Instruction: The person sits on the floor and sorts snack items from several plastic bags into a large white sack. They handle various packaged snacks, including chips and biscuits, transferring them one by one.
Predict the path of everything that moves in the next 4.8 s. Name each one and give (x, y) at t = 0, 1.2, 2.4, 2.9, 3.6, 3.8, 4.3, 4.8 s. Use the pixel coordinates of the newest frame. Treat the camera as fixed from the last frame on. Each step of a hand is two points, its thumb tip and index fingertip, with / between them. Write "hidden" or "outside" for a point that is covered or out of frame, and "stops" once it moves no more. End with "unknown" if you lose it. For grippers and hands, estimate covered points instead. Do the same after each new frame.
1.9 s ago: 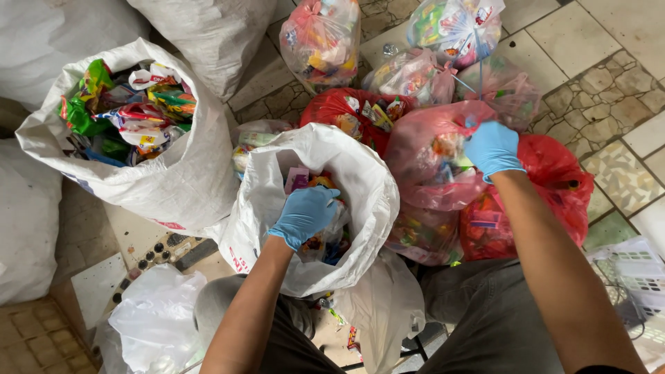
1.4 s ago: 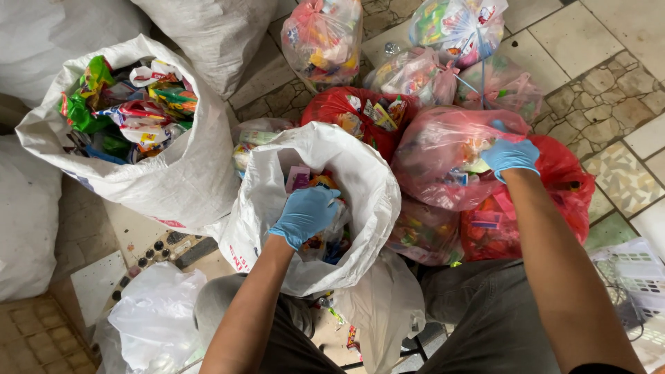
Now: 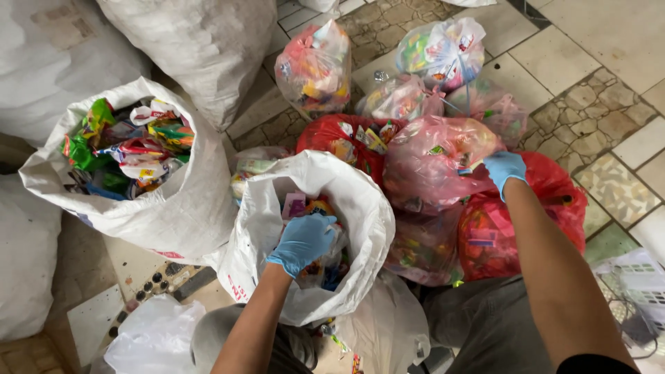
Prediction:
light green packet with blue logo: (470, 156) (469, 156) (328, 229) (334, 224) (336, 221) (334, 226) (342, 228) (337, 224)
small white printed wrapper: hidden hidden hidden hidden hidden (446, 188) (475, 150) (398, 193)
left hand: (330, 228)/(335, 216) (320, 215)/(325, 207) (312, 223)/(306, 211) (322, 216)/(326, 206) (328, 213)/(333, 205) (329, 219)/(337, 212) (347, 209)/(351, 196) (331, 222)/(335, 206)
right hand: (489, 179)/(487, 175) (505, 143)/(510, 148) (451, 188)/(444, 188) (447, 172)/(439, 173) (450, 200)/(447, 199) (454, 197)/(452, 197) (484, 174)/(487, 155) (439, 204)/(435, 187)

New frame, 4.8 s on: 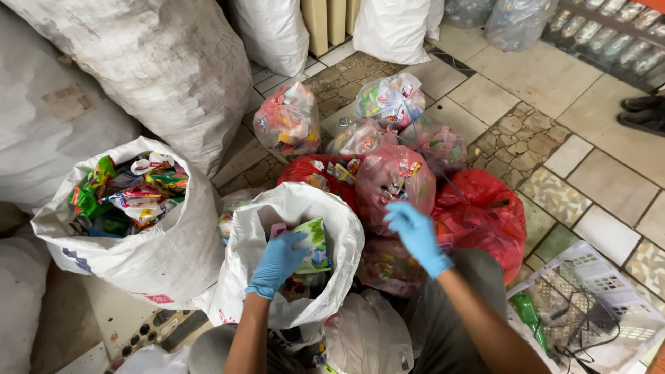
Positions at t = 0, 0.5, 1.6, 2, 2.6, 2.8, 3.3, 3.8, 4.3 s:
light green packet with blue logo: (312, 247) (312, 247) (312, 247) (312, 233) (292, 247) (303, 248) (304, 247) (314, 249) (314, 249)
small white printed wrapper: (362, 213) (318, 249) hidden hidden hidden hidden hidden hidden hidden
clear plastic wrapper: hidden hidden (313, 223) (319, 250) (308, 281) stops
small blue and white wrapper: hidden hidden hidden hidden hidden (408, 204) (398, 198) (392, 172) (322, 213)
left hand: (307, 246)/(309, 231) (309, 241)/(311, 234) (306, 215)/(302, 206) (319, 245)/(324, 224) (301, 261)/(300, 260) (304, 247)/(307, 243) (313, 244)/(314, 239) (314, 228)/(316, 220) (321, 215)/(318, 207)
right hand: (394, 217)/(388, 203) (389, 203)/(388, 188) (327, 223)/(327, 220) (386, 183)/(383, 184) (394, 211)/(389, 202) (394, 217)/(389, 210) (402, 180)/(403, 186) (403, 173)/(388, 167) (338, 217)/(333, 216)

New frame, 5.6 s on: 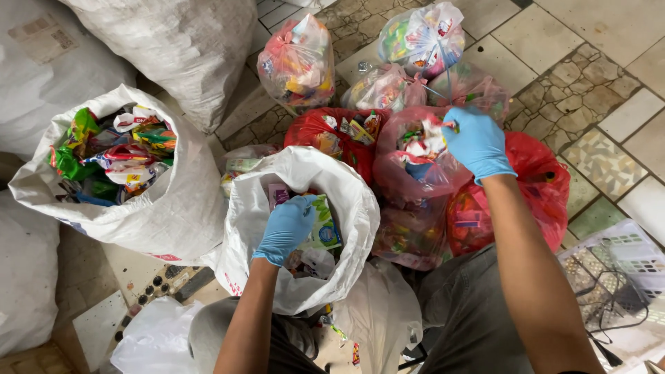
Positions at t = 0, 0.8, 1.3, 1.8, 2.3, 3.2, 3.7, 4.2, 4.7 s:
white and red snack packet: (428, 140) (427, 88) (309, 188) (313, 207) hidden hidden hidden hidden hidden
green and orange crumpled wrapper: hidden (421, 146) (421, 146) (422, 150) (423, 152) (427, 140) (440, 158) (322, 191) (315, 220)
left hand: (312, 209)/(312, 199) (322, 197)/(324, 187) (312, 177)/(302, 159) (314, 195)/(316, 184) (322, 204)/(317, 179) (313, 210)/(314, 183) (314, 208)/(315, 181) (349, 214)/(308, 149) (321, 256)/(317, 214)
right hand: (448, 129)/(450, 128) (454, 102)/(459, 97) (329, 203)/(330, 209) (401, 155)/(393, 152) (434, 163)/(420, 129) (418, 158)/(421, 150) (448, 147)/(439, 131) (336, 200)/(323, 181) (427, 151)/(423, 150)

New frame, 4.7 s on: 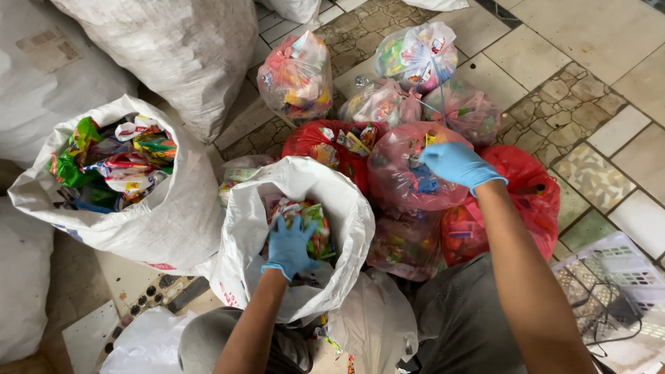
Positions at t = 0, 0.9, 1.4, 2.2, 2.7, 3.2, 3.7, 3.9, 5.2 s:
white sack with rolled rim: (296, 239) (296, 239) (296, 239) (296, 239) (296, 239) (296, 239) (296, 239) (296, 239) (278, 250)
green and orange crumpled wrapper: (314, 229) (328, 241) (328, 241) (328, 241) (328, 241) (328, 241) (328, 241) (328, 241) hidden
crumpled blue plastic bag: (424, 180) (434, 192) (434, 163) (449, 140) (448, 142) (436, 137) (253, 142) (264, 202) (288, 260)
left hand: (319, 264)/(316, 223) (321, 224)/(324, 204) (322, 220)/(326, 197) (324, 216)/(328, 191) (361, 214)/(362, 190) (419, 152)/(416, 135) (276, 168)/(271, 161) (267, 204)/(257, 202) (274, 229)/(308, 227)
right hand: (424, 162)/(419, 160) (435, 181)/(442, 184) (457, 153)/(452, 155) (502, 91)/(500, 97) (503, 86)/(501, 91) (493, 91)/(490, 84) (453, 112)/(450, 108) (438, 126)/(436, 121) (353, 203)/(353, 198)

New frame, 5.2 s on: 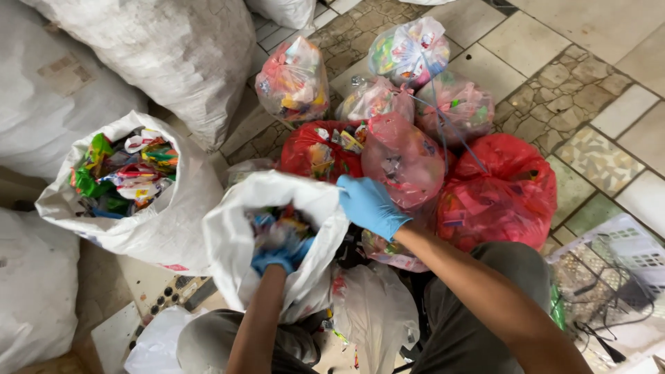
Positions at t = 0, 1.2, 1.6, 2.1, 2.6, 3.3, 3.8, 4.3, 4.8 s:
white sack with rolled rim: (276, 243) (285, 226) stops
crumpled blue plastic bag: (286, 252) (260, 235) (312, 221) (311, 222) (313, 223) (320, 222) stops
crumpled white plastic wrapper: hidden hidden hidden (422, 172) (424, 166) (418, 160) (296, 202) hidden hidden
left hand: (272, 224)/(305, 221) (323, 208)/(320, 214) (313, 213)/(306, 213) (309, 207)/(309, 205) (311, 207)/(312, 203) (340, 212)/(339, 169) (295, 198)/(299, 170) (305, 236)/(307, 227) (298, 217)/(303, 208)
right hand: (341, 195)/(342, 190) (427, 168)/(419, 170) (430, 185)/(430, 184) (424, 173)/(426, 174) (434, 162)/(432, 156) (451, 151)/(436, 137) (407, 141)/(396, 133) (410, 161)/(412, 168) (422, 164)/(426, 163)

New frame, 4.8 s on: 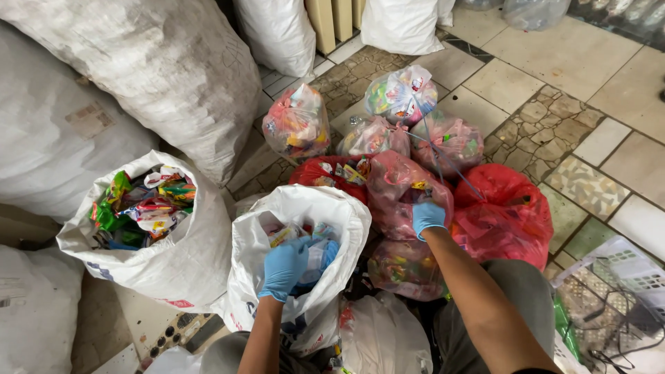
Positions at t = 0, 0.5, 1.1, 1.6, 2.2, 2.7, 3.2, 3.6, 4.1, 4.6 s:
translucent pink plastic bag: (406, 194) (406, 194) (406, 194) (406, 194) (418, 193) (390, 214) stops
transparent plastic packet: hidden (411, 183) (342, 204) (313, 256) (313, 258) (312, 259) (311, 259) (311, 259) hidden hidden
orange snack wrapper: hidden hidden hidden hidden hidden hidden hidden (395, 228) (353, 201) (311, 256)
left hand: (305, 248)/(310, 239) (307, 232)/(307, 210) (341, 238)/(324, 198) (313, 247)/(313, 241) (304, 236)/(302, 230) (302, 236)/(300, 229) (305, 237)/(304, 230) (305, 234)/(304, 228) (348, 234)/(334, 197) (320, 248)/(316, 235)
right hand: (419, 196)/(423, 195) (421, 175)/(417, 170) (362, 204)/(350, 191) (374, 179)/(381, 150) (413, 264)/(413, 259) (404, 228)/(399, 229) (402, 224)/(402, 225) (402, 227)/(405, 226) (366, 204)/(363, 188) (396, 223)/(396, 227)

